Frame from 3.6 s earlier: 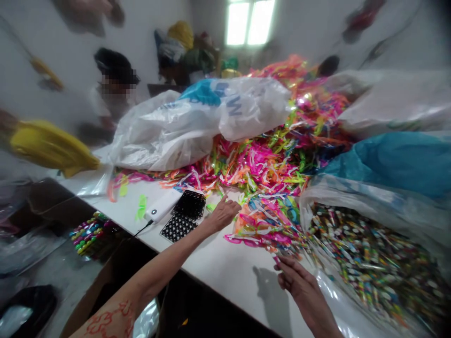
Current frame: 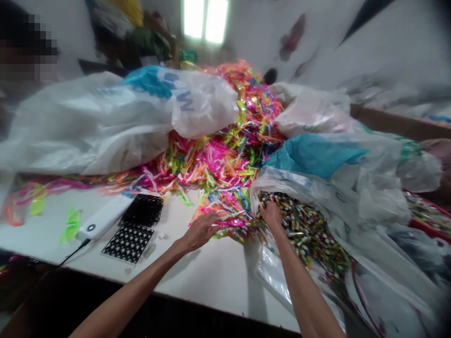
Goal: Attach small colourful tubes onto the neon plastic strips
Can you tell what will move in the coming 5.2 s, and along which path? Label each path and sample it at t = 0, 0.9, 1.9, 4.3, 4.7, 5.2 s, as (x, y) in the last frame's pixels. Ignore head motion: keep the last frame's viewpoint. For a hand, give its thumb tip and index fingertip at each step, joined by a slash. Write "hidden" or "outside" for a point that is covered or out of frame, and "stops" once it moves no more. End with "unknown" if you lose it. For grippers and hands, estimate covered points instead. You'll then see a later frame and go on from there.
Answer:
neon green plastic strip: hidden (201, 195) (190, 265) (207, 238) (207, 238) hidden
pink and white plastic strip: hidden hidden hidden hidden (188, 216) (204, 230)
small colourful tube: hidden (250, 260) (224, 253) hidden hidden hidden
small colourful tube: hidden hidden hidden (236, 250) (223, 249) (214, 244)
left hand: (220, 226)/(224, 220) (198, 201)/(197, 201) (218, 263)/(217, 265) (195, 202)/(196, 195) (198, 202)/(196, 203) (207, 220)/(204, 209)
right hand: (259, 206)/(259, 206) (246, 246)/(245, 251) (226, 251)/(224, 252) (230, 250)/(229, 254) (223, 247)/(222, 258) (205, 241)/(208, 248)

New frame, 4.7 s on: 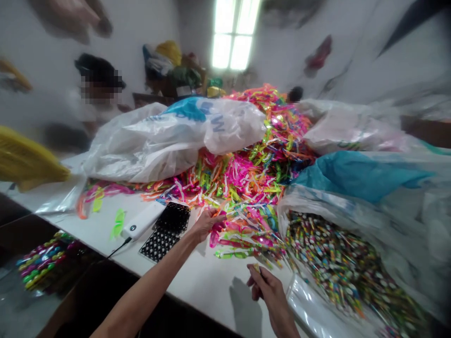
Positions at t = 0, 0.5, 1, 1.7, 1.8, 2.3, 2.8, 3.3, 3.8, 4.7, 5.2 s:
pink and white plastic strip: (217, 228) (233, 245) (236, 248) (225, 277) (226, 281) (227, 282) (227, 287) (228, 288) (222, 292) hidden hidden
orange and white plastic strip: hidden hidden hidden hidden hidden hidden hidden hidden hidden (248, 231) (241, 278)
small colourful tube: (253, 269) (243, 261) (246, 261) (258, 257) (259, 255) (256, 269) (256, 278) (258, 280) (254, 280) hidden hidden
small colourful tube: hidden hidden hidden hidden hidden hidden hidden hidden hidden (293, 245) (283, 259)
left hand: (227, 215)/(224, 216) (236, 234)/(232, 223) (242, 245)/(244, 242) (244, 252)/(245, 258) (246, 256)/(245, 261) (252, 267)/(252, 278) (254, 276)/(251, 288) (256, 277)/(253, 291) (256, 288)/(251, 297) (259, 232)/(256, 235) (267, 267)/(265, 271)
right hand: (254, 266)/(252, 279) (235, 256)/(237, 264) (245, 256)/(242, 254) (261, 259)/(256, 251) (263, 259)/(257, 251) (261, 268)/(256, 268) (260, 273)/(257, 278) (261, 273)/(258, 279) (254, 279)/(253, 287) (295, 245)/(295, 245) (285, 258)/(283, 255)

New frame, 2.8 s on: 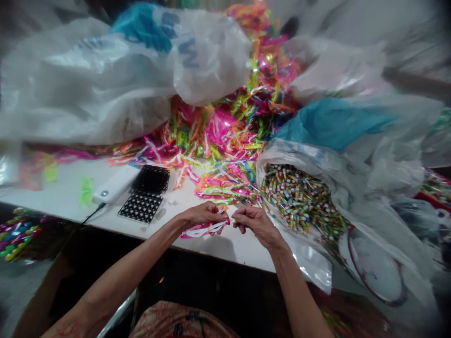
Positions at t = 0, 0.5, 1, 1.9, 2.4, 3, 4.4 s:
orange and white plastic strip: hidden hidden hidden (228, 180) (221, 220) (227, 228) (222, 236)
small colourful tube: hidden hidden hidden (266, 192) (256, 202) (249, 216) (244, 231)
left hand: (229, 217)/(228, 227) (231, 218)/(229, 228) (232, 226)/(228, 232) (237, 182)/(234, 186) (242, 209)/(240, 212) (240, 225)/(244, 225) (244, 236)/(239, 241)
right hand: (236, 214)/(233, 219) (236, 214)/(234, 220) (230, 220)/(229, 225) (268, 191)/(268, 191) (259, 201)/(257, 199) (252, 220)/(248, 216) (243, 231)/(239, 233)

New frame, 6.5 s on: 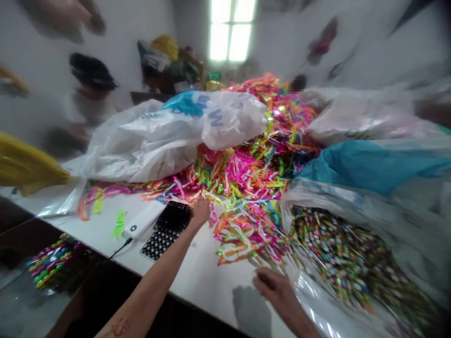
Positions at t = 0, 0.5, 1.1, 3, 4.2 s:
orange and white plastic strip: (212, 212) (208, 206) (221, 267) (213, 285) (220, 321)
small colourful tube: (256, 273) (245, 244) (257, 255) (249, 259) (261, 304)
left hand: (206, 208)/(207, 207) (209, 207)/(208, 206) (243, 246)/(242, 252) (242, 266)/(242, 273) (254, 303)/(260, 335)
right hand: (260, 275)/(258, 278) (246, 245)/(242, 244) (253, 247)/(250, 246) (249, 259)/(245, 261) (266, 303)/(261, 301)

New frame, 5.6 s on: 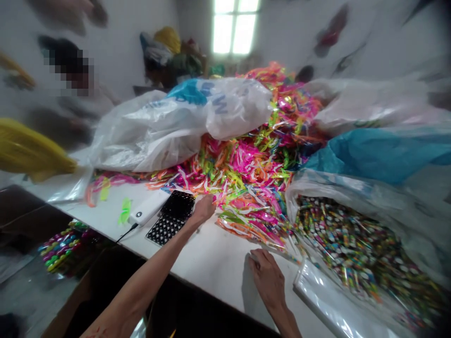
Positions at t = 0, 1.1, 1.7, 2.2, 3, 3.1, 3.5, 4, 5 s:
pink and white plastic strip: hidden hidden (210, 207) (239, 280) (243, 282) (241, 285) (238, 284) (240, 289) (250, 297)
small colourful tube: hidden hidden hidden hidden (289, 261) (280, 268) (270, 272) (271, 283) (272, 270)
left hand: (214, 205)/(214, 202) (227, 188)/(224, 185) (218, 200)/(214, 201) (254, 253)/(252, 258) (268, 264)/(263, 266) (265, 264)/(262, 267) (264, 275)/(263, 278) (267, 284)/(264, 292) (272, 275)/(265, 290)
right hand: (254, 260)/(249, 254) (255, 260)/(247, 261) (329, 244)/(324, 241) unknown

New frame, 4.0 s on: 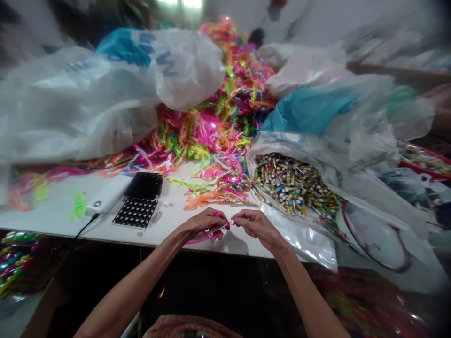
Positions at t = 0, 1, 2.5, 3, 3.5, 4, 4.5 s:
pink and white plastic strip: (209, 233) (219, 237) (197, 252) hidden hidden hidden hidden
bunch of neon plastic strips: hidden hidden hidden (175, 157) (174, 154) (182, 169) (193, 189)
left hand: (229, 223)/(228, 229) (234, 216)/(230, 229) (229, 231)/(227, 248) (209, 187)/(211, 182) (182, 161)/(174, 157) unknown
right hand: (235, 219)/(232, 221) (240, 196)/(233, 198) (230, 228)/(228, 230) (235, 200)/(235, 194) (217, 192)/(222, 177) (216, 187)/(221, 173) (238, 199)/(233, 190)

